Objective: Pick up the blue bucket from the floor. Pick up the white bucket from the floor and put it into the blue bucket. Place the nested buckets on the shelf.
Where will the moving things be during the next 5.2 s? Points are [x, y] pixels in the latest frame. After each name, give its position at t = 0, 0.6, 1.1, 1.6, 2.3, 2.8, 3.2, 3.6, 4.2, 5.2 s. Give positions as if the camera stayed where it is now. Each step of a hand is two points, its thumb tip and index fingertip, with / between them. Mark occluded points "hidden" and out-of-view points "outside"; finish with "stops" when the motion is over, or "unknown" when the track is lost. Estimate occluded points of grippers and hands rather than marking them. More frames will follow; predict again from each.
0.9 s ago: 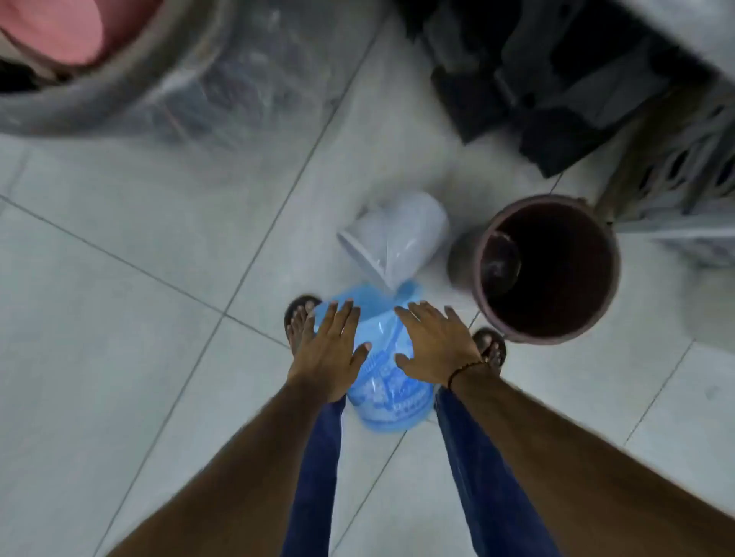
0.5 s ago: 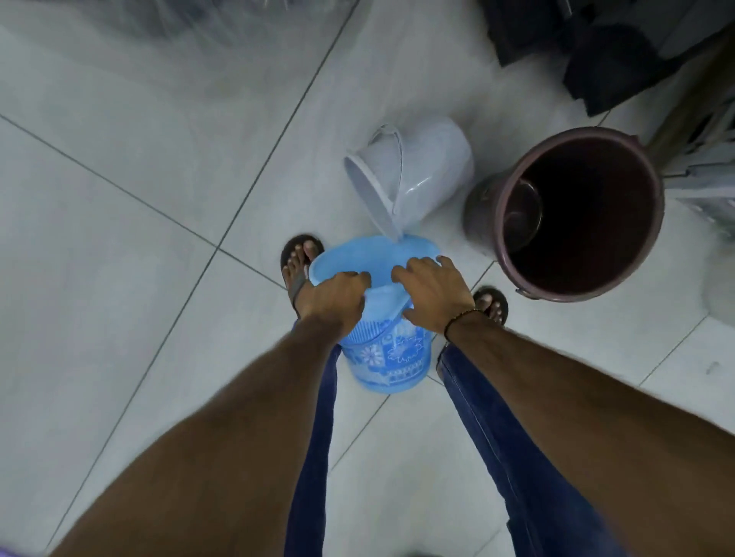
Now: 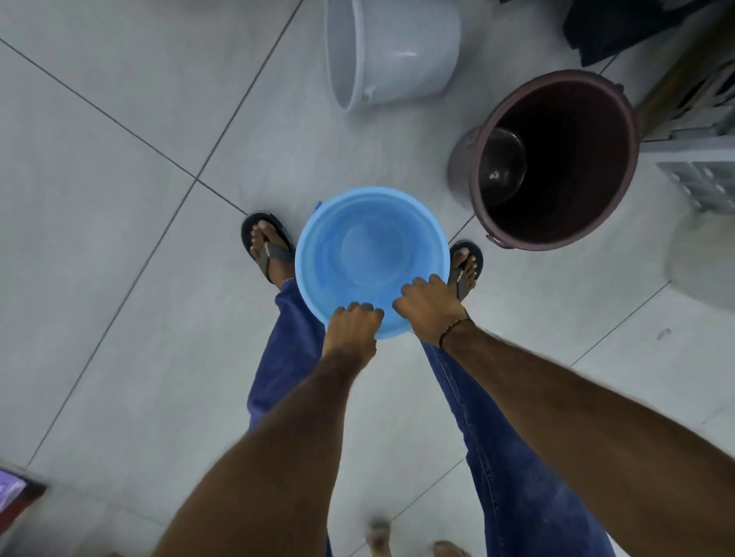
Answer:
blue plastic bucket: [372, 260] [379, 292] [376, 291] [376, 291] [376, 291] [376, 291] [376, 291] [375, 275] [456, 278] [517, 187]
small white bucket: [393, 48] [393, 48] outside outside [396, 68] [516, 470] [401, 336] [393, 314] outside [624, 152]
left hand: [364, 336]/[370, 325] [357, 241]/[356, 237] outside [360, 111]/[368, 108] [309, 155]/[335, 147] [340, 463]/[364, 427] [349, 361]/[353, 349] [343, 275]/[322, 238] [479, 291]/[435, 249] [521, 137]/[509, 104]
right hand: [422, 313]/[407, 309] [412, 235]/[400, 227] outside [407, 93]/[393, 92] [446, 149]/[428, 159] [529, 406]/[508, 408] [437, 355]/[430, 352] [427, 306]/[452, 282] [633, 346]/[632, 311] [611, 186]/[623, 175]

